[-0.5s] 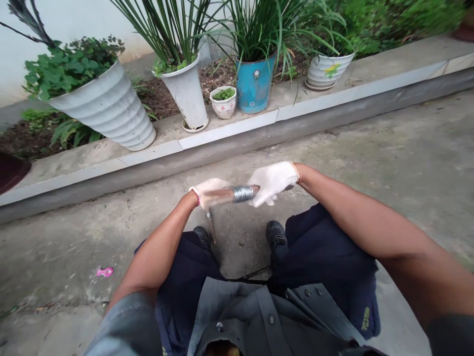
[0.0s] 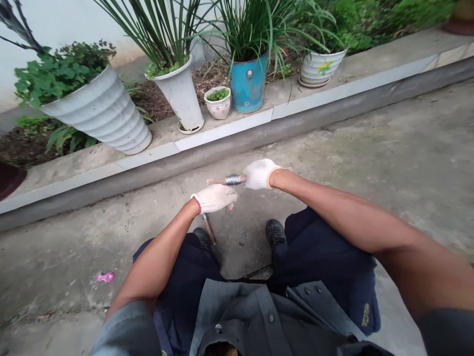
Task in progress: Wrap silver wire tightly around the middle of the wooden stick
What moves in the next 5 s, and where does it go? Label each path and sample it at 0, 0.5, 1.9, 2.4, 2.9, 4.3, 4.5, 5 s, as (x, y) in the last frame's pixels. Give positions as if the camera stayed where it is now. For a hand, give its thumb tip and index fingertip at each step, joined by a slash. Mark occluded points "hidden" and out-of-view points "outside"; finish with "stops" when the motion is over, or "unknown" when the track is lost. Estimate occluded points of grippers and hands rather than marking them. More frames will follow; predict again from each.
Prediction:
wooden stick with thick wire coil: (246, 178) (243, 187) (256, 201) (241, 173) (254, 203) (250, 178) (244, 173) (243, 170)
thin wooden spool stick: (209, 227) (209, 230) (218, 227) (215, 225) (212, 228) (221, 224) (221, 222) (215, 223)
silver wire: (233, 180) (237, 188) (246, 206) (232, 172) (246, 208) (237, 180) (235, 174) (248, 208)
left hand: (236, 198)/(231, 209) (228, 189)/(227, 196) (232, 198)/(224, 208) (233, 195)/(231, 204) (230, 197)/(222, 205) (235, 197)/(230, 208) (235, 193)/(231, 204) (229, 187)/(222, 195)
right hand: (247, 187)/(251, 183) (247, 206)/(255, 201) (263, 209)/(265, 204) (240, 185)/(252, 183) (262, 211)/(265, 205) (251, 186)/(254, 181) (244, 184)/(253, 181) unknown

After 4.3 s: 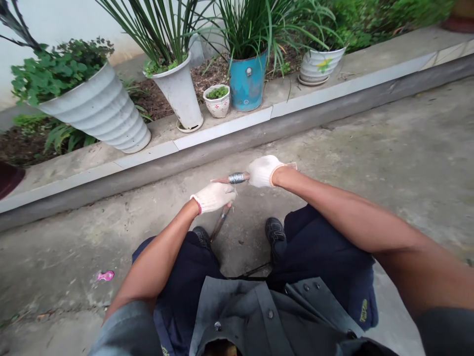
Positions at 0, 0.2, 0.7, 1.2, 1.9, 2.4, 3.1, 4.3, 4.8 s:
wooden stick with thick wire coil: (250, 176) (243, 171) (243, 168) (242, 165) (254, 202) (245, 169) (254, 201) (251, 203) (247, 169)
thin wooden spool stick: (221, 222) (221, 220) (214, 221) (211, 221) (219, 220) (218, 217) (216, 219) (208, 220) (210, 220)
silver wire: (236, 178) (234, 173) (247, 206) (233, 164) (246, 207) (236, 169) (247, 206) (245, 206) (237, 169)
left hand: (235, 195)/(229, 206) (235, 191)/(230, 202) (229, 185)/(222, 193) (234, 189)/(229, 201) (231, 194)/(225, 201) (231, 186)/(227, 195) (230, 189)/(224, 195) (229, 190)/(224, 195) (227, 183)/(224, 194)

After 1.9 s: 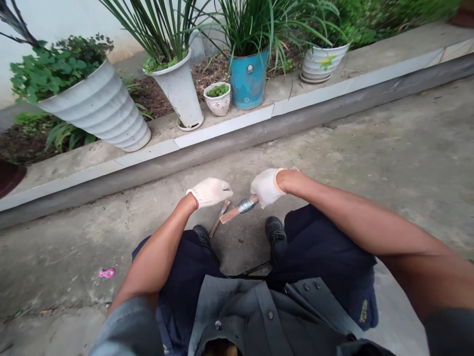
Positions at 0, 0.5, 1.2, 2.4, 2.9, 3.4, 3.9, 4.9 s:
wooden stick with thick wire coil: (254, 201) (246, 167) (254, 201) (251, 202) (247, 168) (247, 182) (252, 178) (257, 188)
thin wooden spool stick: (218, 219) (217, 216) (216, 217) (208, 219) (210, 218) (211, 219) (211, 219) (219, 219)
silver wire: (246, 206) (236, 167) (247, 205) (245, 205) (237, 168) (242, 183) (239, 181) (245, 193)
left hand: (231, 193)/(225, 200) (231, 185)/(226, 194) (230, 187)/(224, 194) (229, 189)/(224, 193) (227, 182)/(224, 192) unknown
right hand: (263, 207)/(263, 201) (245, 178)/(254, 175) (265, 207)/(268, 202) (261, 211)/(266, 205) (248, 176)/(255, 173) (253, 198)/(261, 193) (256, 187)/(257, 183) (262, 199)/(259, 195)

